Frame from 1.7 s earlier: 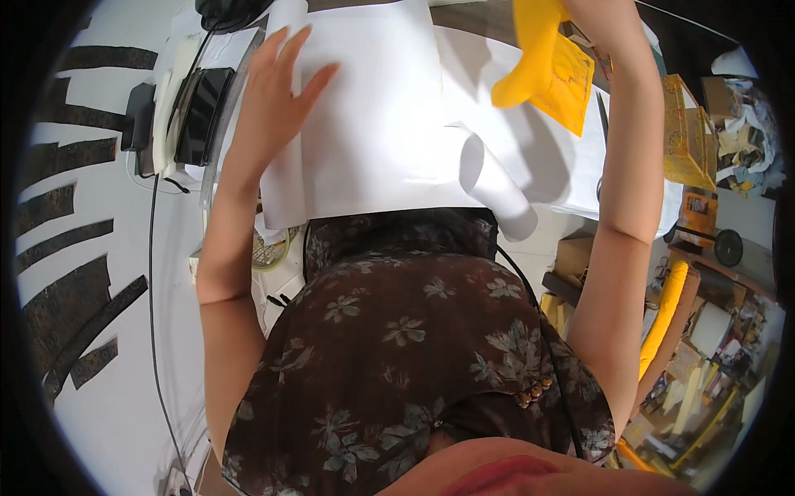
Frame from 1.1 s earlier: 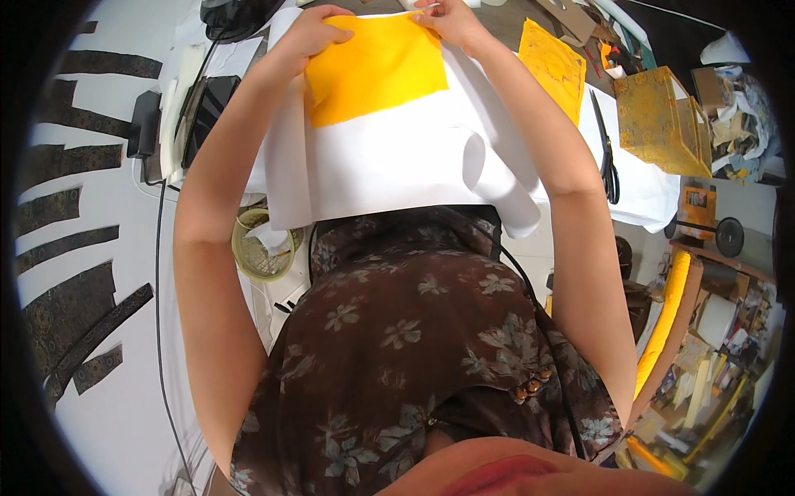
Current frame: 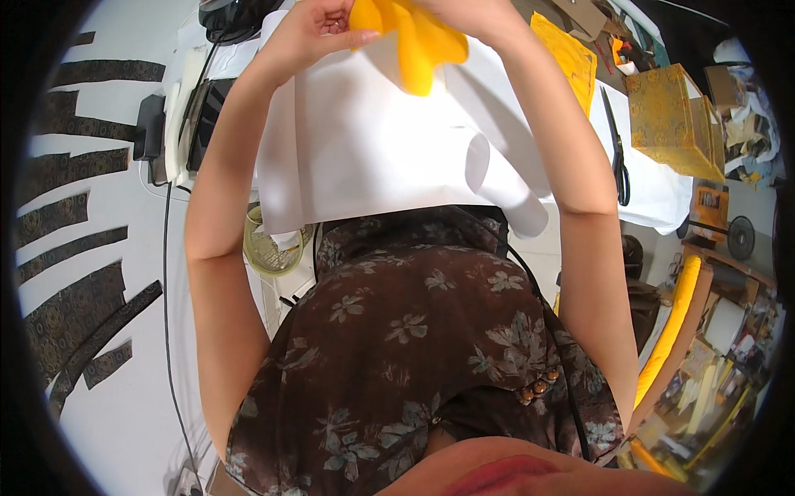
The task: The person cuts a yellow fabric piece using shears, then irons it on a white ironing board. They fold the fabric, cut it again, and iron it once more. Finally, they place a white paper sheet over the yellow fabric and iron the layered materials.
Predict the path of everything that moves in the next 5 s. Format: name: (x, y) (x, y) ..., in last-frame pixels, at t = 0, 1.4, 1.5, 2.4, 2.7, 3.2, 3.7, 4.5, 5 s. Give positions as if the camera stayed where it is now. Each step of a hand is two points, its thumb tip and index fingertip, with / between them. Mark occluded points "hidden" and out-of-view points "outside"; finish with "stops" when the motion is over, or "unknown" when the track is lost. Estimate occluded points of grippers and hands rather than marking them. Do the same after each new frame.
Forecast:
plain yellow fabric piece: (412, 37) (384, 84) (383, 83) (384, 80) (384, 81) (385, 82) (383, 79) (402, 88) (459, 98)
partly rolled white paper sheet: (379, 130) (379, 130) (379, 130) (379, 130) (379, 130) (379, 130) (379, 145) (375, 157) (407, 148)
left hand: (363, 29)/(369, 7) (345, 34)/(342, 19) (347, 32)/(343, 17) (345, 32)/(333, 15) (346, 30)/(336, 13) (345, 30)/(333, 16) (325, 30)/(320, 6) (305, 129)/(269, 73) (352, 66)/(365, 10)
right hand: outside (417, 39)/(434, 46) (419, 37)/(435, 44) (422, 33)/(438, 43) (426, 34)/(440, 38) (424, 33)/(439, 39) (437, 35)/(450, 32) (453, 48)/(467, 34) (515, 91)/(533, 79)

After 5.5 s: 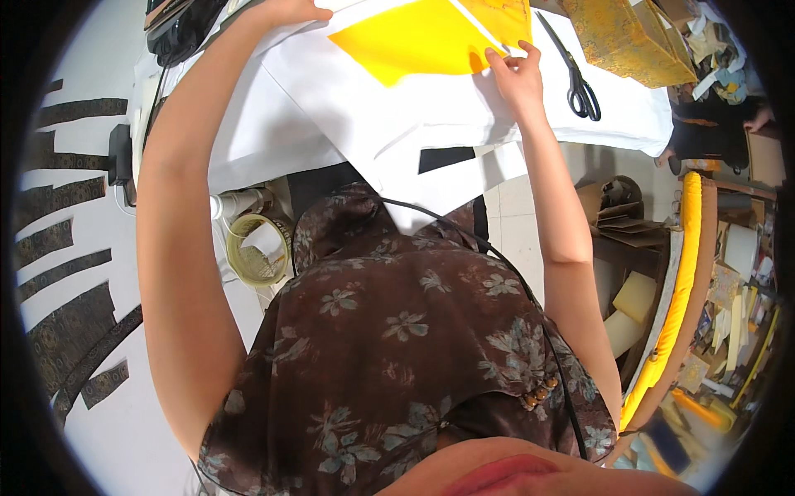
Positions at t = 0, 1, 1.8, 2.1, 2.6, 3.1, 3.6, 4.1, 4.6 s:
plain yellow fabric piece: (416, 40) (373, 58) (373, 58) (373, 58) (382, 58) (386, 58) (364, 81) (364, 86) (365, 90)
partly rolled white paper sheet: (370, 97) (358, 93) (227, 192) (286, 80) (286, 103) (303, 81) (264, 82) stops
mottled yellow fabric panel: (503, 17) (503, 17) (503, 17) (503, 17) (503, 17) (503, 17) (483, 10) (507, 30) (507, 30)
left hand: (326, 16)/outside (313, 105)/(332, 104) (279, 116)/(257, 94) (284, 163)/(276, 142) (228, 148)/(229, 146) (258, 129)/(240, 122) (236, 125)/(219, 111) (310, 108)/(318, 83) (301, 121)/(306, 112)
right hand: (486, 56)/(515, 45) (490, 132)/(485, 127) (232, 237)/(160, 162) (262, 229)/(256, 227) (461, 51)/(473, 46) (471, 71)/(479, 63) (491, 56)/(502, 35) (432, 60)/(429, 50) (410, 31)/(414, 22)

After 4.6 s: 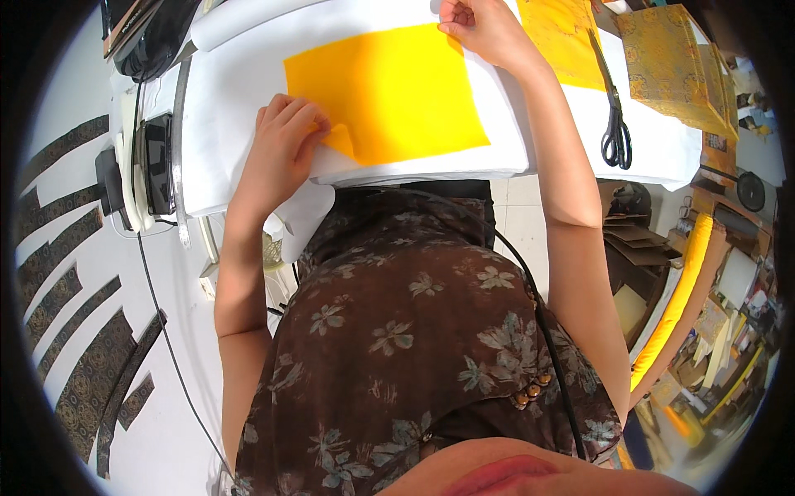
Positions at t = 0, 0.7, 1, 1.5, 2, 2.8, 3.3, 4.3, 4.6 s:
left hand: (316, 135)/(321, 126) (297, 156)/(308, 142) (308, 170)/(317, 151) (317, 177)/(326, 149) (319, 174)/(327, 147) (356, 99)/(365, 59) (379, 112)/(382, 57) (294, 150)/(292, 126) (298, 145)/(301, 121)
right hand: (445, 25)/(450, 14) (452, 21)/(456, 14) (469, 95)/(466, 82) (461, 153)/(456, 138) (461, 151)/(457, 138) (432, 65)/(428, 37) (422, 81)/(427, 47) (487, 93)/(481, 82) (531, 82)/(526, 69)

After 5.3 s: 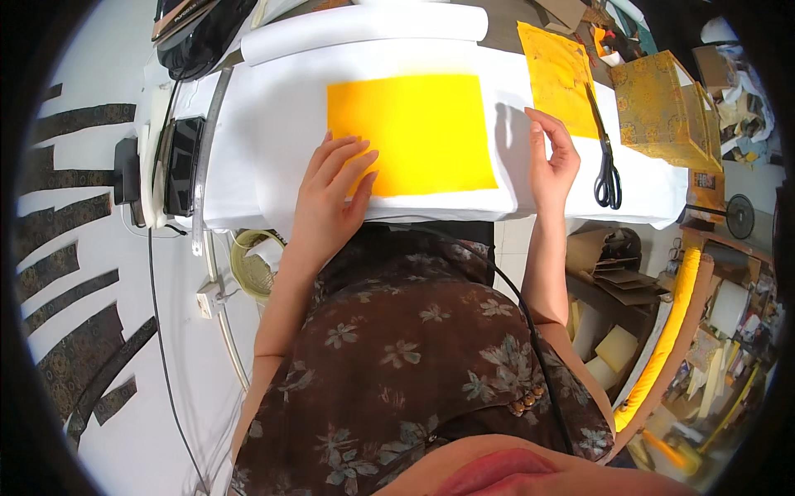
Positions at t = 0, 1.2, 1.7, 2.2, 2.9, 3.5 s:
black and copper iron: hidden hidden hidden (394, 100) (417, 130) (403, 147)
left hand: (363, 175)/(373, 155) (340, 164)/(347, 137) (340, 173)/(343, 149) (368, 201)/(367, 179) (383, 209)/(373, 181) (372, 222)/(361, 200)
right hand: (533, 124)/(528, 114) outside unknown

